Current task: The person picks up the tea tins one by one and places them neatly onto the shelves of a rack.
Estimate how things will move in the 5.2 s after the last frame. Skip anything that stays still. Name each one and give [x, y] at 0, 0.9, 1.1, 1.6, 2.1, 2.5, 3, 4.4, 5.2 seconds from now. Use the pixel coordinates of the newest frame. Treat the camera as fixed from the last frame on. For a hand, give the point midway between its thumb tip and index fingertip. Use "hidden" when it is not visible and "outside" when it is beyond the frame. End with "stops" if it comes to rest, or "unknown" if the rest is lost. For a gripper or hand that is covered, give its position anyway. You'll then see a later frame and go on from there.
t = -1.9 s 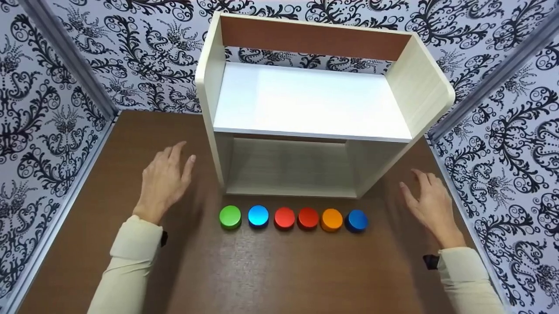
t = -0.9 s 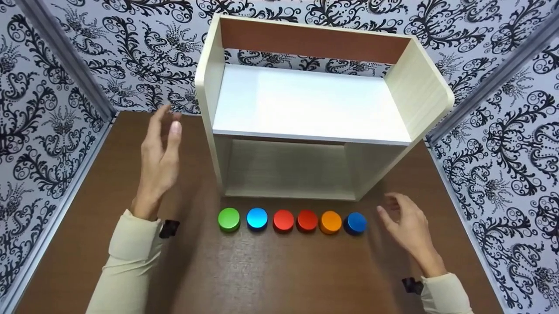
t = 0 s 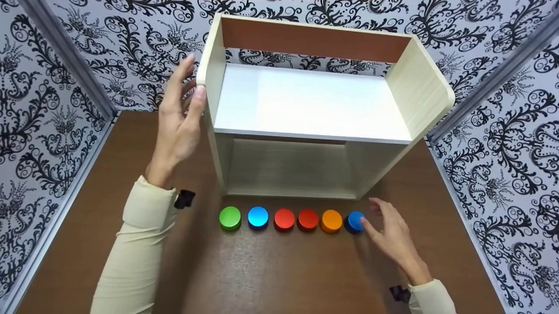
dark blue tea tin: [355, 222] [355, 222] [355, 222] [355, 222] [355, 222] [356, 222] [356, 222] [363, 212] [357, 197]
right hand: [367, 212] [361, 218] [359, 220] [357, 222] [356, 223] [354, 223] [353, 225] [358, 218] [351, 203]

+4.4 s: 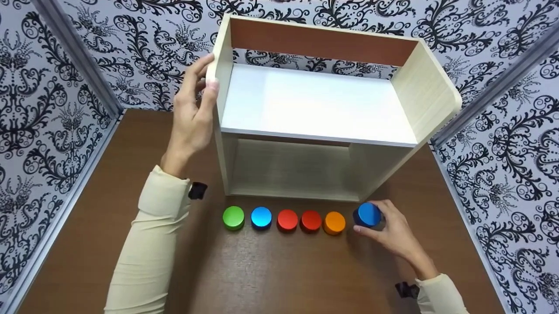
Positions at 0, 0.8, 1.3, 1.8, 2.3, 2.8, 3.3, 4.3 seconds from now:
dark blue tea tin: [367, 215] [361, 199] [355, 190] [344, 180] [329, 162] [308, 138] [292, 125] [267, 106]
right hand: [362, 220] [355, 204] [348, 196] [335, 187] [320, 170] [299, 145] [283, 131] [261, 113]

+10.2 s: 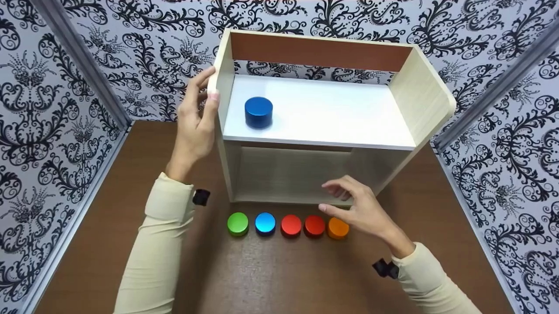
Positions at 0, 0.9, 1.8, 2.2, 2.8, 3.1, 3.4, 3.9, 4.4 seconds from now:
right hand: [322, 202] [331, 216] [340, 224] [339, 229] [338, 232] [335, 232] [333, 232] [334, 232] [337, 226]

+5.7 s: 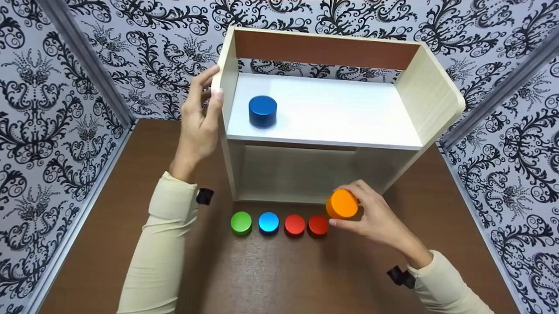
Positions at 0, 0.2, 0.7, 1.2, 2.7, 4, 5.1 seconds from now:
orange tea tin: [341, 204] [341, 200] [336, 189] [335, 176] [329, 119] [321, 116] [321, 117]
right hand: [334, 211] [333, 207] [328, 196] [326, 184] [320, 124] [315, 122] [318, 116]

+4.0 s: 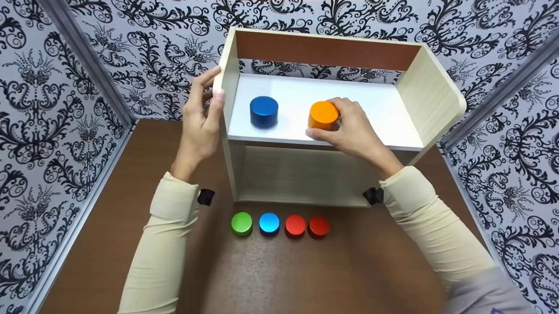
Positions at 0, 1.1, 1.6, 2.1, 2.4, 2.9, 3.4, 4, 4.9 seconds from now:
right hand: [316, 123] [319, 117] [331, 118] [340, 129] [342, 141] [341, 165] [335, 191] [329, 217] [326, 230]

